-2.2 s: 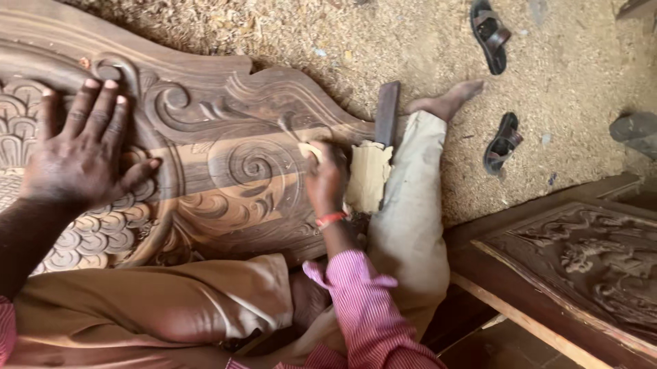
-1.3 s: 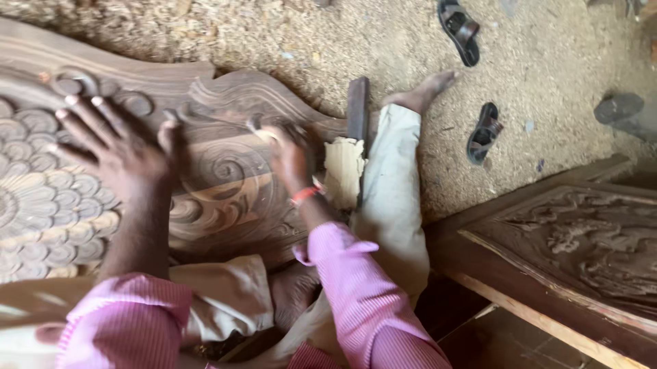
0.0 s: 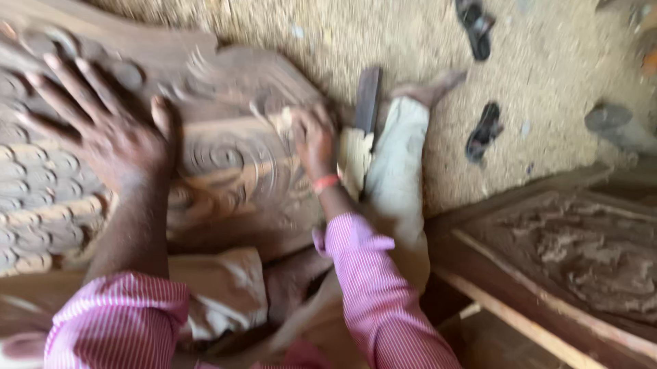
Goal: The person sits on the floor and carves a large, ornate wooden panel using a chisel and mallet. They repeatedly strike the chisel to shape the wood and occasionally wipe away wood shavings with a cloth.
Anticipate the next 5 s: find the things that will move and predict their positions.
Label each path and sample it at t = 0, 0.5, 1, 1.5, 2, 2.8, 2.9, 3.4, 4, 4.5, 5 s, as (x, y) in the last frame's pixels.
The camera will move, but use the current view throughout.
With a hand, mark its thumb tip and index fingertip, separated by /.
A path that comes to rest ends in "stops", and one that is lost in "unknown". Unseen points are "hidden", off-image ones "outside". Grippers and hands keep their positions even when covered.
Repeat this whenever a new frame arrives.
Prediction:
curved piece of sanding disc: (284, 123) (290, 156) (282, 166) (286, 152) (288, 155) (292, 142) (297, 133) (283, 152) (288, 143) (300, 132) (291, 140)
left hand: (160, 97)/(78, 63) (156, 93)/(76, 64) (156, 97)/(74, 64) (167, 93)/(88, 61) (171, 91)/(82, 59) (177, 96)/(89, 64) (174, 95)/(91, 65) (180, 98)/(89, 69) (181, 96)/(91, 60) (179, 96)/(92, 64) (197, 85)/(111, 49)
right hand: (296, 120)/(294, 111) (284, 158)/(292, 145) (261, 171)/(285, 154) (272, 158)/(291, 140) (271, 163)/(291, 143) (275, 152)/(294, 132) (280, 141)/(301, 123) (264, 156)/(289, 139) (266, 151)/(291, 132) (284, 136)/(308, 120) (272, 142)/(298, 125)

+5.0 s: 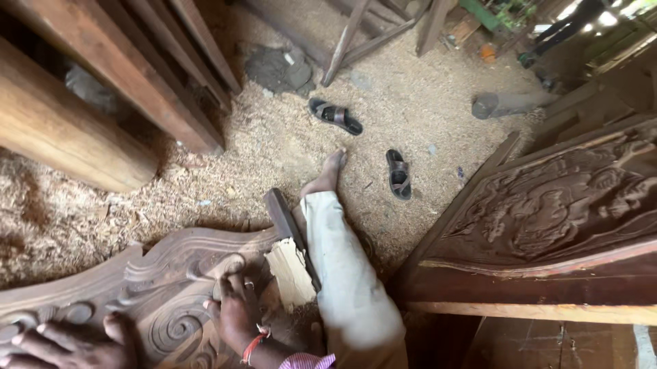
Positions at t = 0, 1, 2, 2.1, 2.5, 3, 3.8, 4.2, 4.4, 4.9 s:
curved piece of sanding disc: (224, 287) (244, 288) (223, 298) (246, 307) (253, 332) (250, 324) (251, 337) (249, 361) (254, 320) (247, 331)
left hand: (107, 306)/(36, 321) (84, 321)/(9, 339) (77, 326)/(5, 345) (76, 328)/(4, 347) (85, 330)/(12, 345) (84, 324)/(11, 341) (87, 332)/(13, 354) (87, 327)/(12, 350) (87, 335)/(13, 354) (84, 329)/(14, 348)
right hand: (209, 299)/(224, 272) (254, 283)/(248, 273) (227, 298)/(219, 288) (245, 311)/(240, 300) (248, 333)/(259, 325) (247, 328)/(253, 317) (246, 346)/(251, 329) (249, 361)/(252, 349) (251, 328)/(264, 316) (242, 335)/(247, 321)

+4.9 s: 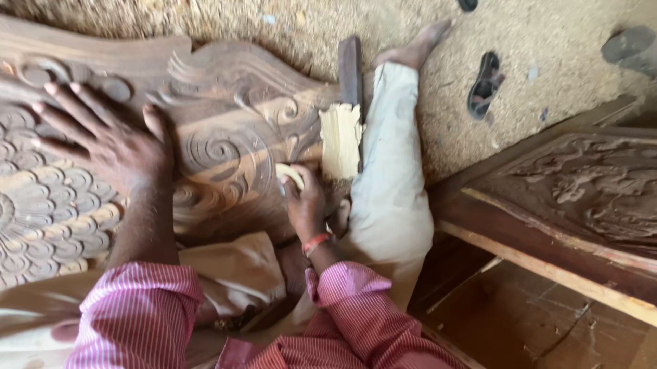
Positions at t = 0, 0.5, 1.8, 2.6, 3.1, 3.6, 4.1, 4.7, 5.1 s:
curved piece of sanding disc: (289, 175) (288, 158) (284, 154) (284, 159) (287, 162) (284, 150) (284, 153) (282, 186) (276, 122)
left hand: (144, 97)/(69, 85) (149, 102)/(72, 86) (149, 101)/(76, 90) (149, 95)/(69, 85) (150, 99)/(71, 86) (149, 101)/(73, 89) (145, 98)/(72, 83) (142, 103)/(68, 83) (143, 110)/(70, 90)
right hand: (285, 177)/(293, 166) (287, 159)/(294, 153) (282, 156)/(296, 155) (283, 162)/(291, 156) (284, 164)/(290, 155) (283, 152)/(291, 142) (279, 154)/(290, 145) (276, 182)/(280, 175) (247, 144)/(241, 137)

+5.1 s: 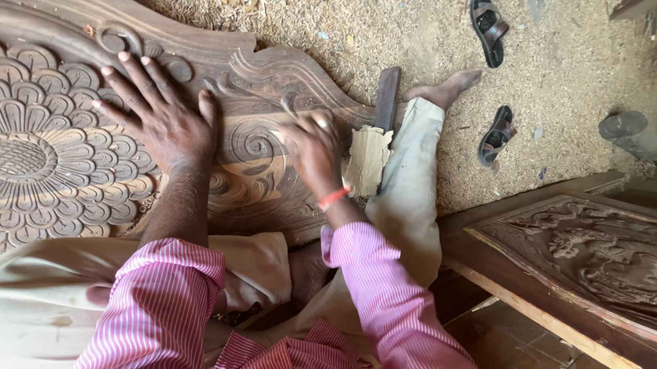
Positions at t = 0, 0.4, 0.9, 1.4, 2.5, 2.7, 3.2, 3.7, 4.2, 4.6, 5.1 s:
curved piece of sanding disc: (316, 123) (294, 171) (281, 194) (346, 167) outside outside (100, 257) (144, 186) (162, 171) (146, 144) (50, 147)
cream cloth rag: (368, 160) (368, 160) (368, 160) (368, 160) (454, 201) (459, 186) (251, 247) (306, 210) (274, 169) (229, 209) (253, 186)
left hand: (205, 87)/(142, 54) (202, 85)/(140, 55) (202, 85)/(140, 54) (292, 130)/(278, 114) outside outside (62, 234)/(93, 218) (126, 164)/(139, 158) (211, 202)/(195, 190) (151, 141)/(149, 143) (47, 108)/(52, 116)
right hand: (284, 138)/(280, 130) (300, 162)/(299, 160) (281, 182)/(286, 183) (353, 160)/(352, 154) (451, 203)/(445, 186) (443, 192)/(450, 174) (264, 231)/(265, 232) (330, 211)/(308, 203) (283, 185)/(285, 156) (259, 197)/(240, 196) (245, 215)/(250, 215)

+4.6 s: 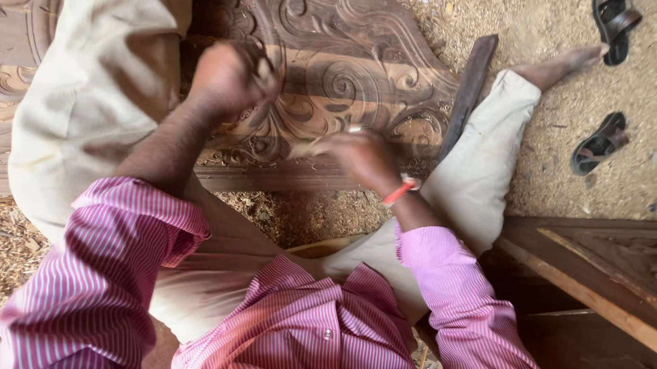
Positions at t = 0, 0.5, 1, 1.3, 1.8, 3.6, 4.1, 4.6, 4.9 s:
curved piece of sanding disc: (265, 72) (211, 43) (210, 38) (223, 43) (195, 27) (238, 82) stops
cream cloth rag: (311, 150) (326, 134) (350, 161) (283, 123) (294, 144) (258, 115) (259, 146) (246, 166) (340, 162)
left hand: (266, 74)/(263, 77) (214, 19)/(214, 26) (207, 8)/(209, 13) (220, 18)/(223, 26) (200, 15)/(204, 24) unknown
right hand: (337, 148)/(321, 143) (321, 162)/(324, 165) (378, 168)/(367, 167) (298, 129)/(307, 110) (323, 153)/(307, 133) (272, 135)/(267, 116) (263, 149)/(255, 142) (246, 170)/(232, 145) (343, 164)/(347, 154)

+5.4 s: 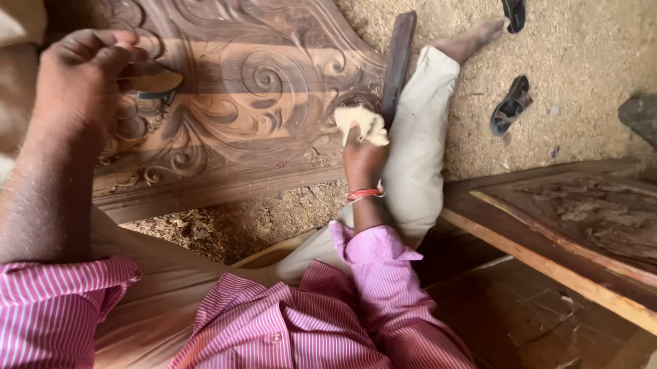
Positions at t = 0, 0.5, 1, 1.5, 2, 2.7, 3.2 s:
curved piece of sanding disc: (154, 82) (154, 82) (158, 74) (163, 77) (172, 83) (169, 88) (166, 91)
cream cloth rag: (360, 124) (367, 124) (355, 138) (326, 141) (393, 100) (341, 87) (330, 71)
left hand: (125, 37)/(131, 36) (108, 38)/(112, 32) (159, 86)/(152, 66) (169, 94)/(152, 62) (182, 99)/(167, 78) (180, 109)/(168, 71) (177, 113)/(168, 68)
right hand: (346, 121)/(353, 114) (359, 124)/(354, 134) (351, 144)/(353, 140) (349, 134)/(361, 120) (370, 109)/(376, 112) (335, 99)/(345, 100) (326, 83)/(329, 63)

